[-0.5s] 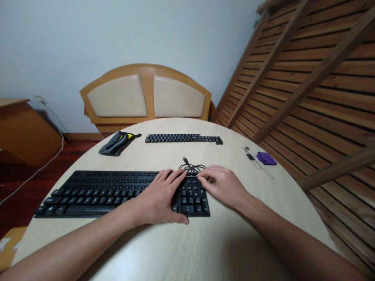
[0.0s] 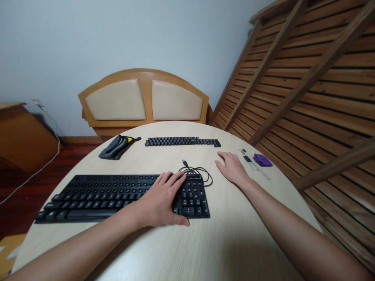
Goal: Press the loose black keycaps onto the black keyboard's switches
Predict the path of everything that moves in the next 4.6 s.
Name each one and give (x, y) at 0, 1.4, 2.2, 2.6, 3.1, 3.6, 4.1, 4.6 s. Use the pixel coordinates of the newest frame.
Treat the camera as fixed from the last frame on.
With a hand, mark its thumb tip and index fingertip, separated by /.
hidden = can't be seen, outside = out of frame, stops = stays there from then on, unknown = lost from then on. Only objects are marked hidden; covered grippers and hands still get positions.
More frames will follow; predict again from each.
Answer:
small black keycap: (215, 145) (204, 180) (199, 192) (196, 193) stops
right hand: (217, 160)/(217, 153) (205, 181)/(201, 179) (202, 195)/(200, 192) (198, 196)/(195, 193) (198, 193)/(193, 191) (198, 195)/(193, 193) stops

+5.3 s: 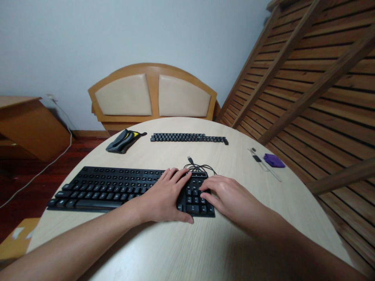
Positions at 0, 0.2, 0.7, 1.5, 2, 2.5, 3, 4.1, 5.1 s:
long black keycap: (226, 142) (226, 142) (226, 142) (226, 142) (226, 142) (226, 142) (226, 142) (224, 159) (221, 166)
right hand: (203, 195)/(201, 196) (203, 194)/(201, 197) (202, 193)/(200, 193) (203, 193)/(201, 192) (202, 195)/(200, 194) (201, 194)/(199, 193) (224, 157)/(224, 150) (224, 164)/(222, 159) (220, 169)/(216, 163)

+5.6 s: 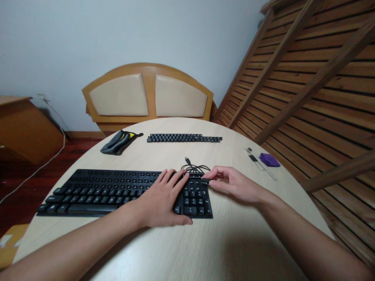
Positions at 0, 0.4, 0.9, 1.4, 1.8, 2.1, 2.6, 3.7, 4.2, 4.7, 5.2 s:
black keyboard: (132, 192) (132, 192) (132, 192) (132, 192) (132, 192) (132, 193) (130, 199) (130, 201) (139, 199) (191, 187) (200, 181)
long black keycap: (206, 180) (205, 187) (204, 188) (204, 189) (204, 189) (204, 190) (204, 191) (204, 192) hidden hidden hidden
left hand: (192, 225)/(189, 175) (192, 224)/(189, 175) (193, 224)/(190, 175) (193, 225)/(190, 175) (193, 224)/(190, 175) (194, 225)/(190, 175) (197, 225)/(191, 176) (196, 225)/(190, 176) (199, 227)/(193, 178) (191, 215)/(188, 175) (193, 206)/(189, 172)
right hand: (207, 183)/(205, 181) (207, 192)/(212, 189) (207, 196)/(212, 197) (207, 196)/(203, 193) (208, 196)/(205, 194) (209, 195)/(207, 190) (210, 194)/(203, 193) (207, 187)/(202, 183) (210, 182)/(201, 172) (243, 170)/(231, 161) (203, 178)/(201, 165)

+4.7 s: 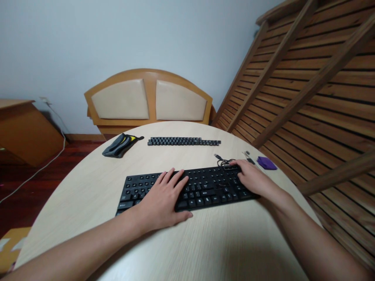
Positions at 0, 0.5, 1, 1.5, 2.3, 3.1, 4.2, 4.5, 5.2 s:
black keyboard: (190, 189) (200, 182) stops
wide black keycap: (150, 144) (150, 144) (150, 144) (149, 143) (132, 170) (132, 178) stops
left hand: (191, 216)/(188, 177) (193, 208)/(189, 175) (150, 147)/(150, 142) (148, 146)/(149, 144) (137, 172)/(138, 174) (136, 179)/(136, 180) stops
right hand: (242, 173)/(230, 164) (203, 181)/(200, 168) (202, 179)/(201, 168) (202, 179)/(201, 168) (199, 182)/(195, 172) (145, 207)/(138, 176) (144, 208)/(138, 178) (139, 182)/(138, 178) (137, 181)/(139, 181)

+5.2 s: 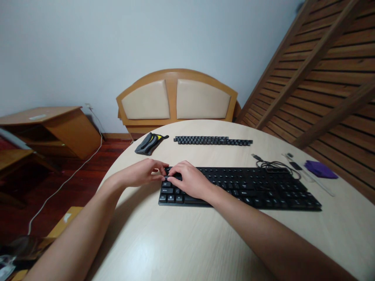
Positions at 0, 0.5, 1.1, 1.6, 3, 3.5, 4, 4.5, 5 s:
small black keycap: (179, 143) (179, 143) (179, 143) (179, 143) (178, 143) (176, 141) (175, 162) (175, 169) (175, 171)
left hand: (167, 178)/(165, 180) (167, 179)/(168, 180) (167, 179)/(167, 181) (170, 166)/(170, 168) (176, 145)/(179, 141) (176, 142)/(176, 141) (174, 163)/(176, 163) (174, 170)/(175, 171) (175, 172)/(177, 173)
right hand: (167, 179)/(169, 179) (168, 179)/(167, 179) (168, 180)/(168, 180) (171, 177)/(167, 175) (203, 184)/(200, 167) (203, 181)/(201, 165) stops

